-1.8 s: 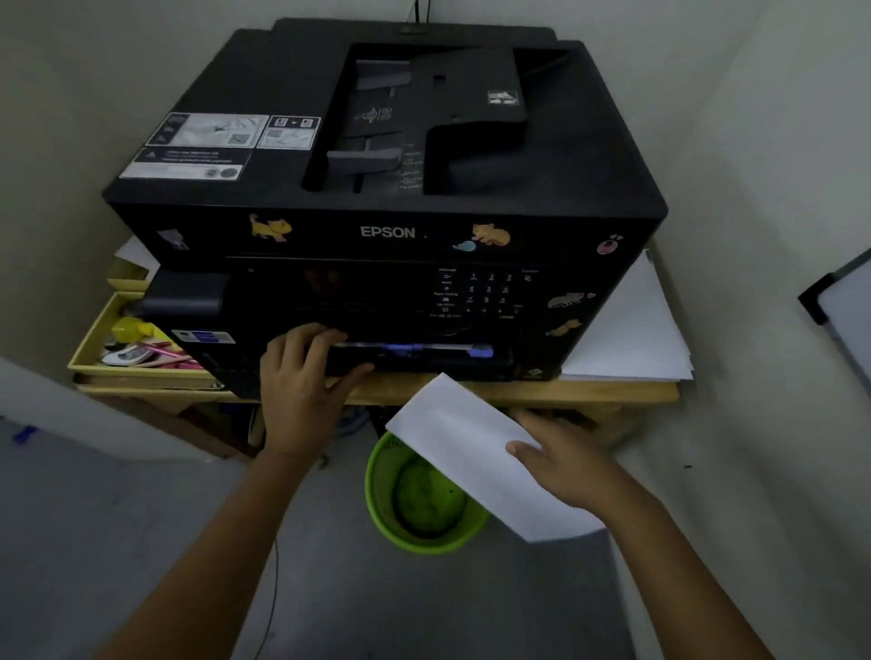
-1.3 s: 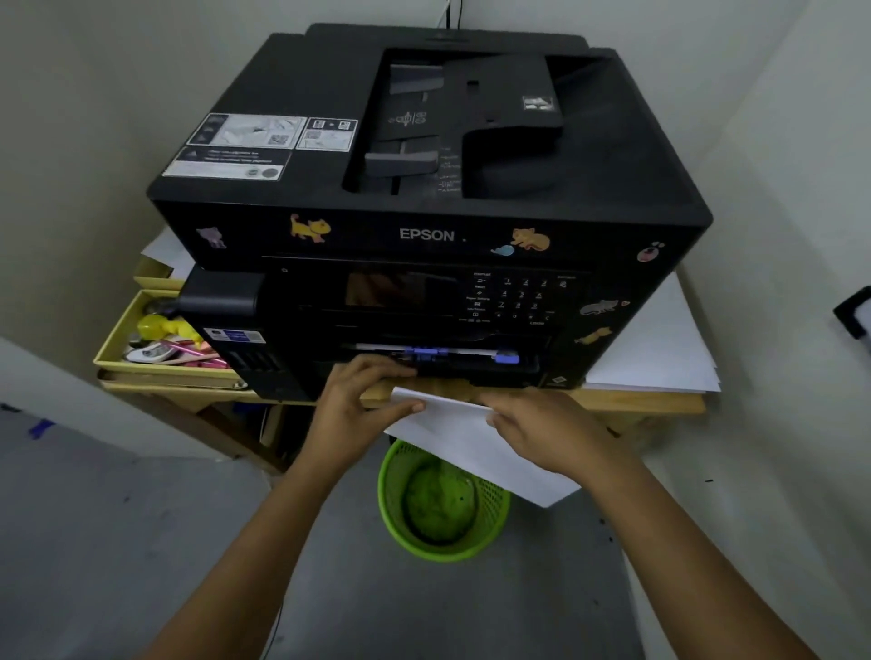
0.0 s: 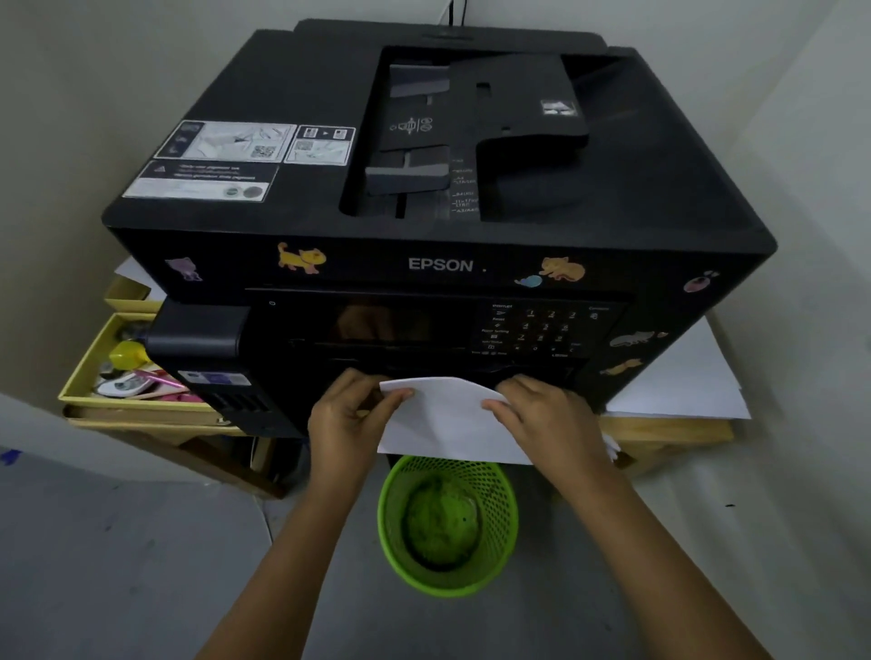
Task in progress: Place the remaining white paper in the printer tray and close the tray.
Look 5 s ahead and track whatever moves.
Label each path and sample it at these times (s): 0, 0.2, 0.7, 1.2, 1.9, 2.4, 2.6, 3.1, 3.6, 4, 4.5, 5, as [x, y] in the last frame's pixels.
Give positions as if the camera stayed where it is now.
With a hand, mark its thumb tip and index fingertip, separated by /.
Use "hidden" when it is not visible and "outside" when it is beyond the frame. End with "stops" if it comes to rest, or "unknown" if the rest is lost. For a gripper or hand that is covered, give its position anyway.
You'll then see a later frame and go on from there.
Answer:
stack of white paper: [452, 422] [449, 422] [459, 455] [451, 541] [366, 587] [321, 611] [307, 613] [307, 620] [297, 623] [290, 629] [277, 655] [220, 653]
black printer paper tray: [449, 370] [450, 367] [435, 391] [435, 391] [435, 391] [435, 391] [429, 396] [430, 396] [428, 396] [430, 412] [442, 435] [444, 466]
left hand: [399, 391]/[394, 399] [398, 390]/[394, 399] [398, 423]/[383, 409] [359, 543]/[363, 507] [322, 549]/[331, 532] [287, 554]/[302, 539] [281, 557]/[296, 536] [280, 565]/[298, 548] [263, 570]/[280, 548] [257, 571]/[275, 547] [229, 599]/[259, 559] [163, 591]/[193, 546]
right hand: [491, 399]/[508, 401] [492, 396]/[507, 399] [488, 447]/[501, 451] [478, 526]/[477, 500] [421, 538]/[419, 547] [453, 400]/[452, 404] [457, 400]/[455, 402] [445, 393]/[452, 402] [443, 394]/[449, 405] [448, 422]/[452, 434] [449, 474]/[447, 478] [448, 532]/[449, 523]

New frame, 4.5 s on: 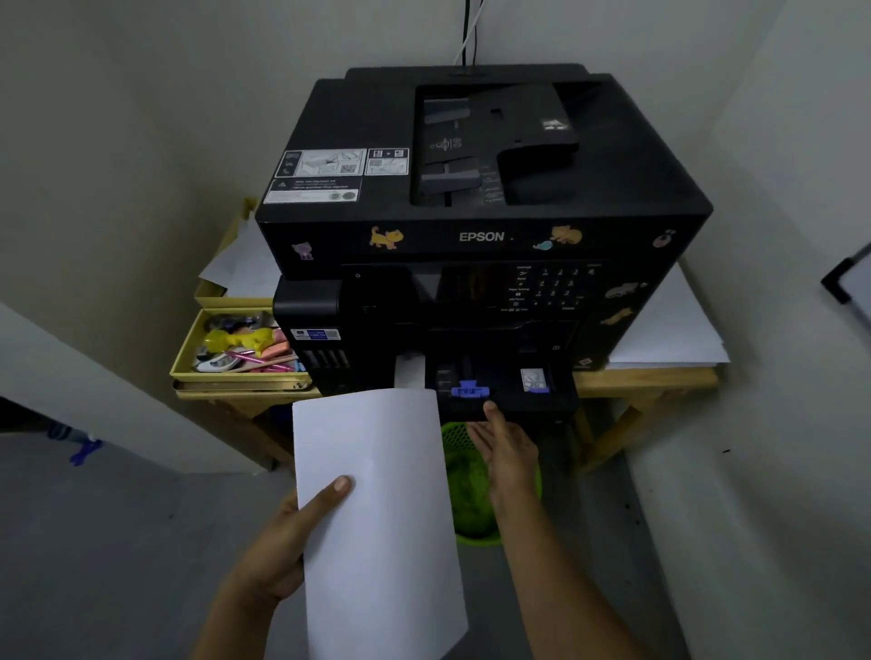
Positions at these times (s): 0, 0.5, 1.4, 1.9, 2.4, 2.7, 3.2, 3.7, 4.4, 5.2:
stack of white paper: [378, 524] [345, 510] [368, 487] [398, 328] [430, 172] [374, 3] outside [387, 12] [492, 385] [486, 481]
black printer paper tray: [479, 382] [483, 402] [501, 415] [557, 397] stops
left hand: [344, 482]/[355, 466] [310, 463]/[316, 446] [326, 429]/[336, 411] [338, 246]/[345, 250] [360, 152]/[370, 151] outside/[296, 8] outside [310, 6]/[314, 35] [425, 347]/[427, 343] [440, 443]/[440, 452]
right hand: [488, 409]/[485, 418] [491, 449]/[490, 448] [497, 441]/[487, 466] [497, 319]/[481, 300] [517, 203]/[542, 132] [492, 47]/outside [448, 26]/outside [482, 60]/[486, 9] [576, 359]/[560, 339] [542, 460]/[531, 447]

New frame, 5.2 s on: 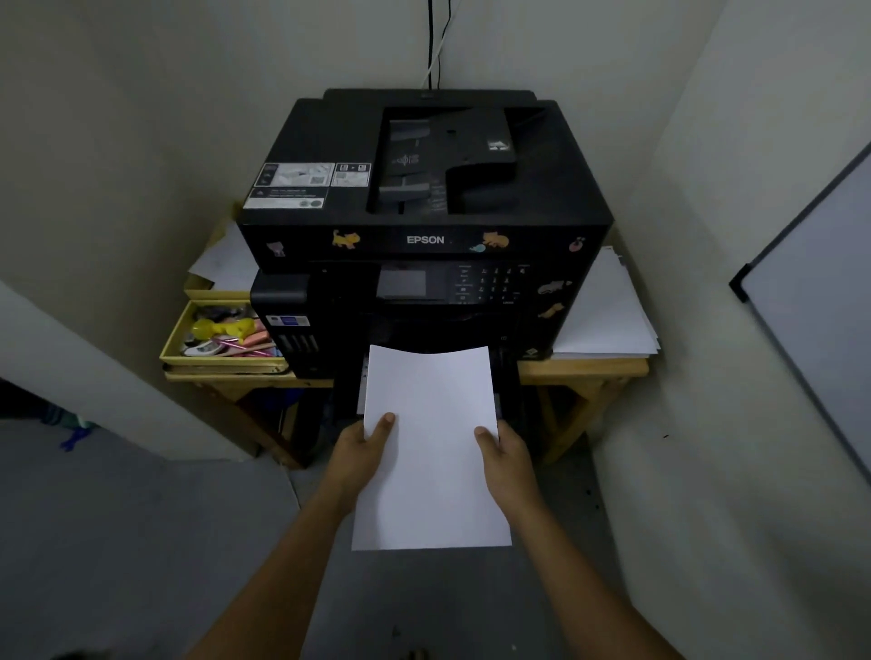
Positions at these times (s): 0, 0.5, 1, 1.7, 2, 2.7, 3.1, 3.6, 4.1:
stack of white paper: [431, 446] [434, 438] [433, 414] [428, 406] [427, 400] [430, 392] [430, 386] [427, 379] [427, 378]
left hand: [391, 413]/[394, 422] [379, 404]/[389, 419] [384, 381]/[386, 395] [378, 375]/[377, 388] [381, 362]/[381, 384] [381, 367]/[380, 374] [381, 361]/[378, 366] [382, 356]/[374, 358] [370, 385]/[364, 374]
right hand: [479, 429]/[473, 419] [482, 419]/[473, 414] [478, 397]/[469, 397] [468, 388]/[463, 393] [466, 379]/[465, 383] [461, 371]/[471, 379] [462, 362]/[467, 365] [463, 349]/[469, 362] [474, 388]/[475, 391]

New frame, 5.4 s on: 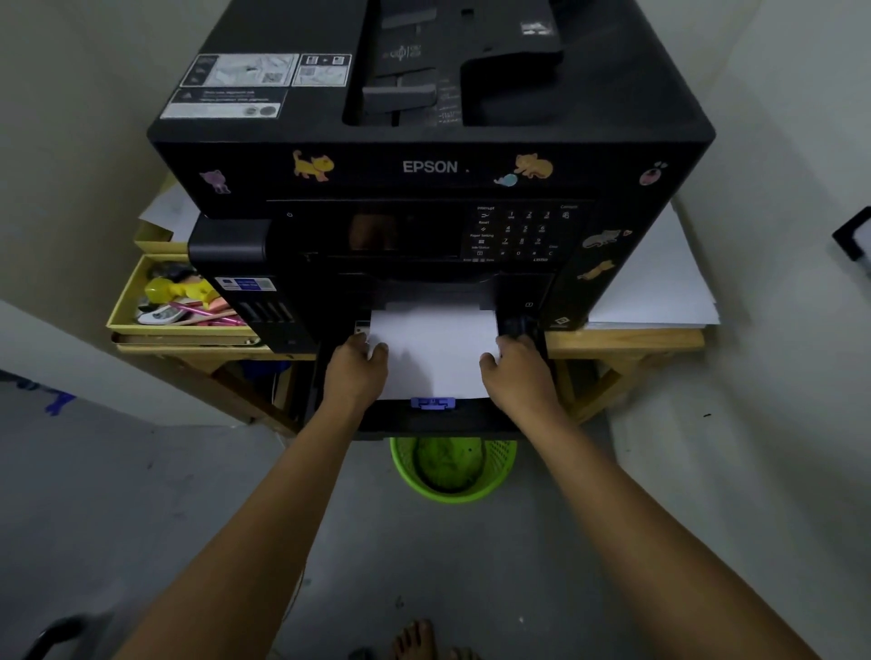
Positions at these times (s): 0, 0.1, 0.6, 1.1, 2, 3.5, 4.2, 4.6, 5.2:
black printer paper tray: [433, 385] [433, 385] [433, 385] [433, 385] [431, 384] [435, 326] [433, 312] [434, 307] [435, 305]
left hand: [380, 345]/[363, 335] [377, 345]/[362, 333] [376, 350]/[364, 339] [372, 352]/[364, 334] [383, 428]/[365, 376] [386, 338]/[376, 327] [388, 317]/[380, 315] [391, 312]/[378, 324] [392, 316]/[381, 322]
right hand: [492, 352]/[500, 350] [492, 351]/[500, 347] [496, 357]/[503, 350] [492, 368]/[497, 347] [484, 430]/[499, 387] [480, 341]/[491, 337] [476, 323]/[492, 323] stops

